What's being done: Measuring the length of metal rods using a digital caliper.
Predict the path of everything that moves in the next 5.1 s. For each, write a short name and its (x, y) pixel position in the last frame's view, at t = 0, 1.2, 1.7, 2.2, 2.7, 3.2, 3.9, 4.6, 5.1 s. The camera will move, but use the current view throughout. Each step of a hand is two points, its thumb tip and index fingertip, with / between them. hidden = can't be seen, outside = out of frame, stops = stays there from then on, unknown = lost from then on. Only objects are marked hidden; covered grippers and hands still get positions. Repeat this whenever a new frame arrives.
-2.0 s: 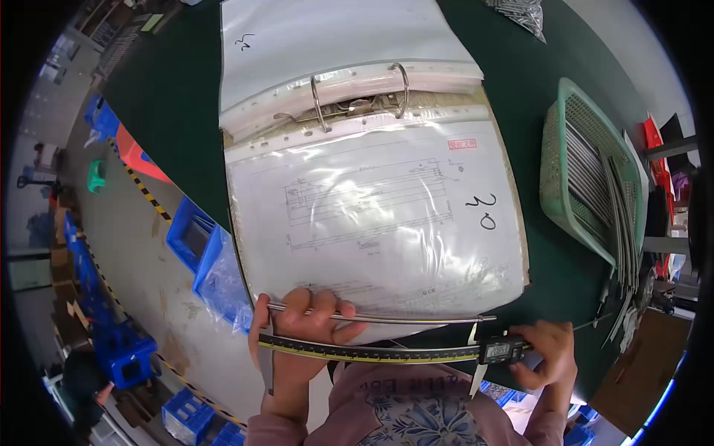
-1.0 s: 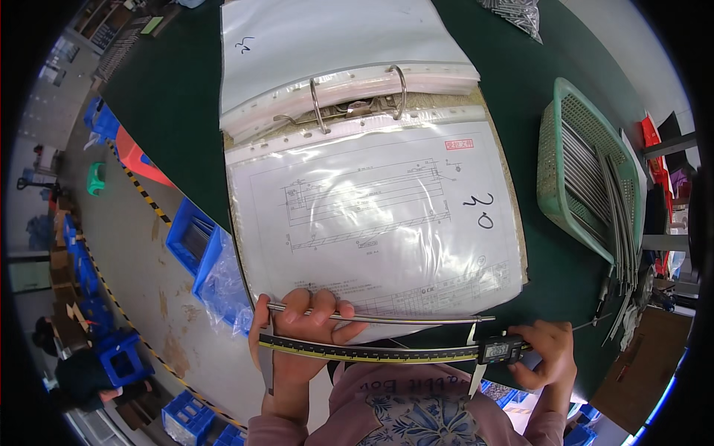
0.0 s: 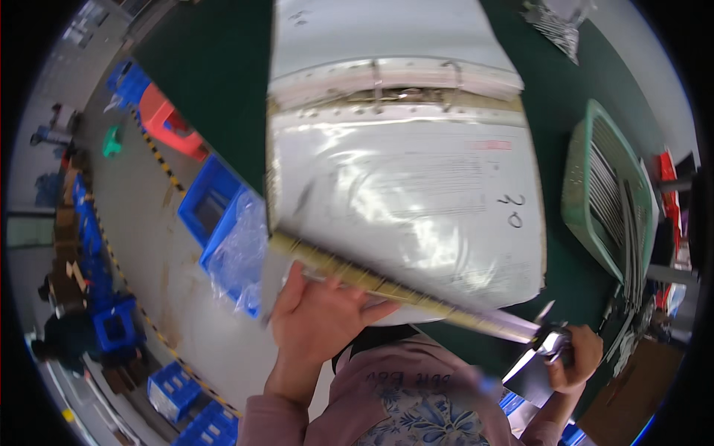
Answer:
digital caliper: (435, 306) (447, 278) (436, 280) (437, 282) (432, 279) (429, 282) stops
metal rod: hidden (393, 332) (388, 332) (389, 336) (384, 333) (377, 337) stops
left hand: (291, 264)/(330, 266) (285, 287)/(320, 327) (282, 287)/(312, 326) (285, 292)/(314, 328) (266, 278)/(284, 311) (259, 281)/(277, 311) stops
right hand: (545, 355)/(564, 331) (548, 340)/(568, 313) (545, 340)/(563, 311) (543, 343)/(561, 314) (539, 330)/(563, 300) (531, 334)/(558, 308) (527, 334)/(556, 310) stops

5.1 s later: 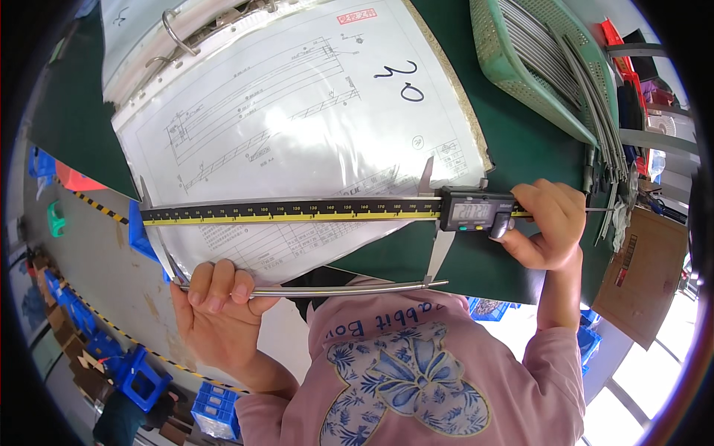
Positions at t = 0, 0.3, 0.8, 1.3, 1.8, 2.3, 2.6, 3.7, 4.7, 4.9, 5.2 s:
digital caliper: (344, 209) (344, 209) (345, 208) (343, 209) (344, 208) (345, 208) (338, 213) (357, 213) (397, 186) (395, 180) (393, 178)
metal rod: (312, 291) (312, 290) (312, 290) (312, 291) (312, 292) (313, 294) (308, 294) (311, 293) (332, 280) (330, 276) (330, 270)

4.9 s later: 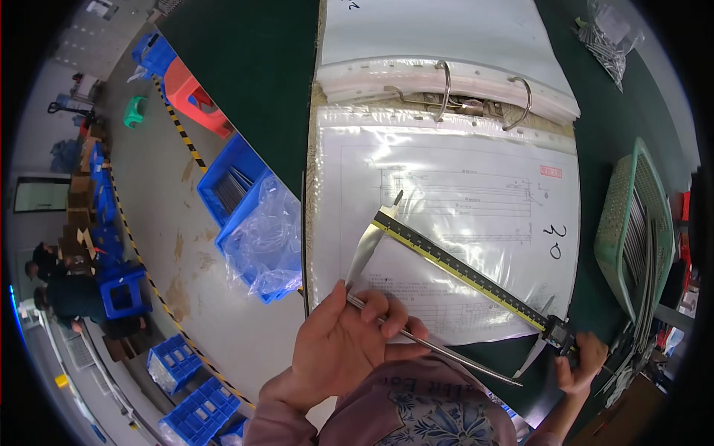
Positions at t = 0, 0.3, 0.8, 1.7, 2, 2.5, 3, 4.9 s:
digital caliper: (477, 281) (478, 279) (476, 276) (478, 293) (489, 290) (497, 290) (444, 289) (484, 252)
metal rod: (433, 347) (434, 342) (434, 339) (445, 341) (469, 320) (483, 320) (395, 350) (416, 331)
left hand: (338, 280)/(367, 324) (340, 275)/(367, 319) (339, 272)/(368, 315) (350, 264)/(383, 308) (396, 245)/(421, 290) (412, 244)/(443, 285) (287, 287)/(311, 327) (320, 266)/(352, 311)
right hand: (554, 360)/(575, 336) (556, 354)/(575, 339) (556, 351)/(573, 334) (546, 368)/(565, 354) (543, 370)/(560, 360) (546, 371)/(561, 361) (534, 354)/(558, 337) (555, 347)/(573, 328)

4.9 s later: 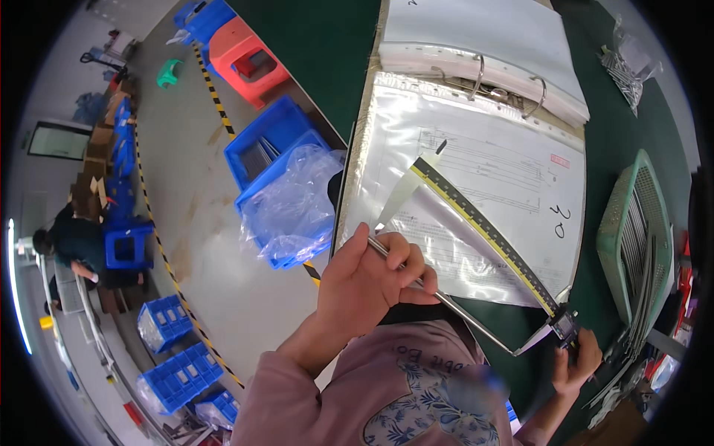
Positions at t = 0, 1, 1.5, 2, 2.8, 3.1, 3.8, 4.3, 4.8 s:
digital caliper: (502, 248) (498, 255) (473, 261) (475, 268) (478, 273) (482, 276) (479, 272) (471, 265) (471, 264)
metal rod: (444, 298) (443, 307) (396, 309) (388, 312) (379, 306) (376, 303) (382, 299) (404, 302) (410, 304)
left hand: (359, 223)/(385, 270) (359, 230)/(387, 279) (330, 214)/(343, 259) (333, 217)/(343, 256) unknown
right hand: (559, 348)/(577, 333) (555, 350)/(574, 334) (546, 344)/(569, 331) (543, 347)/(567, 332) (538, 344)/(562, 335) (534, 346)/(559, 332) stops

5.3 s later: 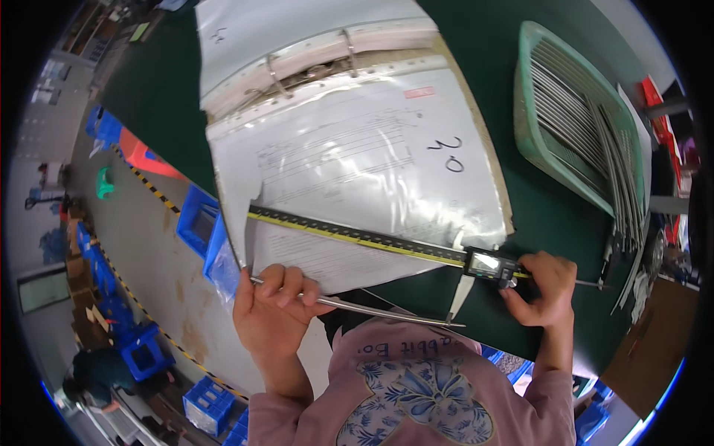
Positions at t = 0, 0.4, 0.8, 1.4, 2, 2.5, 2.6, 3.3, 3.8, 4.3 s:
digital caliper: (396, 245) (430, 219) (434, 222) (437, 228) (431, 227) (438, 227) (436, 227) (432, 202) (457, 138) (437, 143)
metal rod: (354, 308) (330, 302) (533, 165) (565, 139) hidden hidden hidden hidden hidden hidden
metal rod: hidden hidden hidden hidden hidden hidden hidden outside (270, 234) (341, 269)
left hand: (245, 268)/(267, 296) (216, 255)/(234, 279) (564, 42)/(570, 71) (592, 84)/(581, 86) (568, 156)/(571, 143) (557, 163)/(556, 147) (558, 160)/(558, 148) (270, 20)/outside (194, 220)/(216, 181) (252, 237)/(261, 204)
right hand: (506, 287)/(524, 267) (498, 271)/(515, 254) (477, 271)/(497, 259) (468, 270)/(488, 258) (468, 270)/(487, 256) (469, 268)/(490, 255) (469, 269)/(490, 256) (499, 267)/(518, 254) (543, 258)/(554, 250) (545, 259)/(561, 242)

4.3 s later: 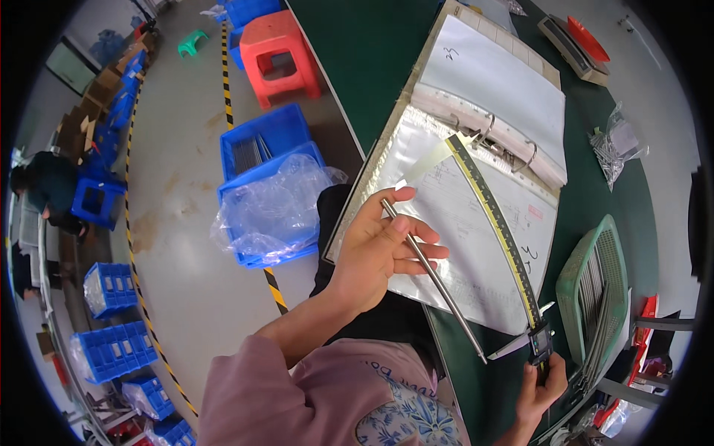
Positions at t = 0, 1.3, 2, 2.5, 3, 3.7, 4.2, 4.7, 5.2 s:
digital caliper: (511, 248) (463, 267) (462, 268) (462, 270) (461, 276) (467, 284) (466, 281) (488, 288) (490, 286)
metal rod: (437, 281) (409, 299) (401, 298) (401, 298) (393, 298) (387, 296) (382, 288) (551, 300) (589, 341)
left hand: (401, 209)/(405, 192) (364, 202)/(390, 179) (355, 197)/(384, 174) (357, 197)/(385, 174) (352, 198)/(380, 173) (348, 199)/(376, 175) (347, 195)/(371, 172) (603, 218)/(596, 210) (626, 310)/(616, 308)
right hand: (529, 363)/(543, 359) (508, 368)/(530, 361) (505, 368)/(528, 361) (504, 368)/(527, 363) (499, 368)/(522, 364) (497, 373)/(523, 362) (496, 361)/(518, 355) (484, 338)/(497, 339) (477, 333)/(492, 333)

